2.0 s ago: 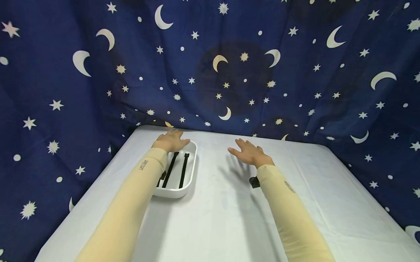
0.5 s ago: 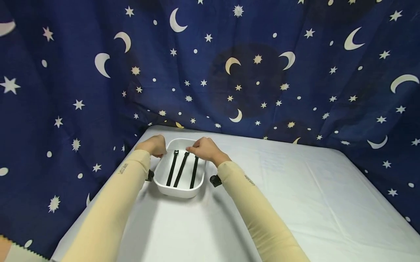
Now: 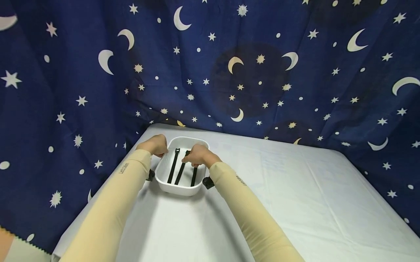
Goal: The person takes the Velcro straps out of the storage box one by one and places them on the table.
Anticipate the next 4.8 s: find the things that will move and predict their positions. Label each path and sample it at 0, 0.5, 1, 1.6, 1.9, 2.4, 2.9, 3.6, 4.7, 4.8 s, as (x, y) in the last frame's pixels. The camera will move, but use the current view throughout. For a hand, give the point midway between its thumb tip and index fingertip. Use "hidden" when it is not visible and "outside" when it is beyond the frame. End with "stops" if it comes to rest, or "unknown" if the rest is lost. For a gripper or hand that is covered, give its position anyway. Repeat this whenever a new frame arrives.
black Velcro strap: (182, 168) (182, 168) (182, 168) (187, 164) (185, 164) (185, 162) (190, 158) (212, 145) (231, 158) (231, 160)
right hand: (193, 163) (190, 175) (194, 177) (192, 180) (193, 179) (192, 178) (196, 170) (219, 155) (237, 169) (237, 171)

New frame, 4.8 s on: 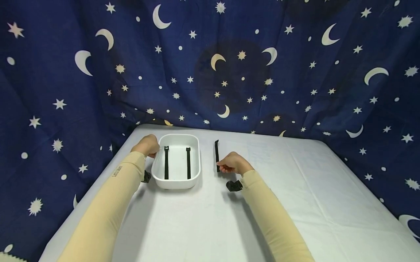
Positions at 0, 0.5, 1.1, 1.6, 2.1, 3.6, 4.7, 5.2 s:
right hand: (224, 166) (224, 172) (225, 167) (217, 155) (206, 153) (175, 171) (171, 175) (171, 174)

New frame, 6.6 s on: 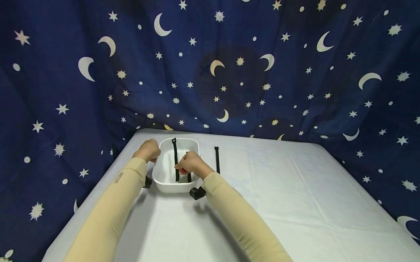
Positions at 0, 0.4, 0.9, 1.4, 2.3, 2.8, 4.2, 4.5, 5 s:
black Velcro strap: (176, 159) (191, 153) (217, 152) (236, 154) (240, 166) (241, 168) (242, 164) stops
right hand: (182, 169) (198, 161) (222, 158) (240, 161) (245, 173) (246, 175) (236, 158) (228, 154) (214, 151)

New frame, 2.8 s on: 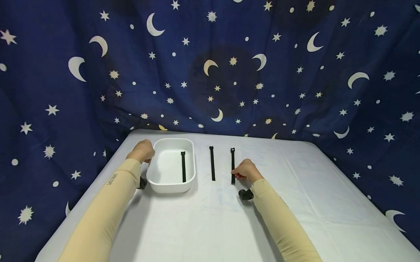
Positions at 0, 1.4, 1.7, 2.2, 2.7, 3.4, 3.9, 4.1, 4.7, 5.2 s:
right hand: (240, 174) (230, 157) (222, 153) (208, 150) (199, 152) (195, 156) (195, 157) (192, 156) (187, 164) (186, 170)

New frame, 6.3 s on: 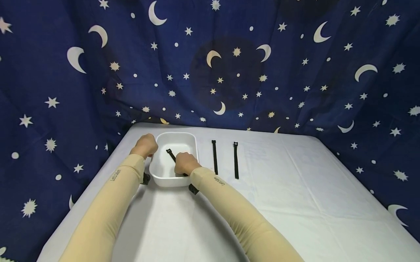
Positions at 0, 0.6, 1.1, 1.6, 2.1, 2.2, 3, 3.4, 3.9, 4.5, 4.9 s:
black Velcro strap: (175, 161) (174, 162) (173, 161) (176, 160) (185, 152) (188, 151) (212, 144) (229, 144) (239, 149) (249, 152) (255, 158)
right hand: (187, 170) (187, 169) (186, 169) (185, 165) (190, 159) (192, 157) (216, 149) (232, 149) (242, 152) (253, 156) (258, 162)

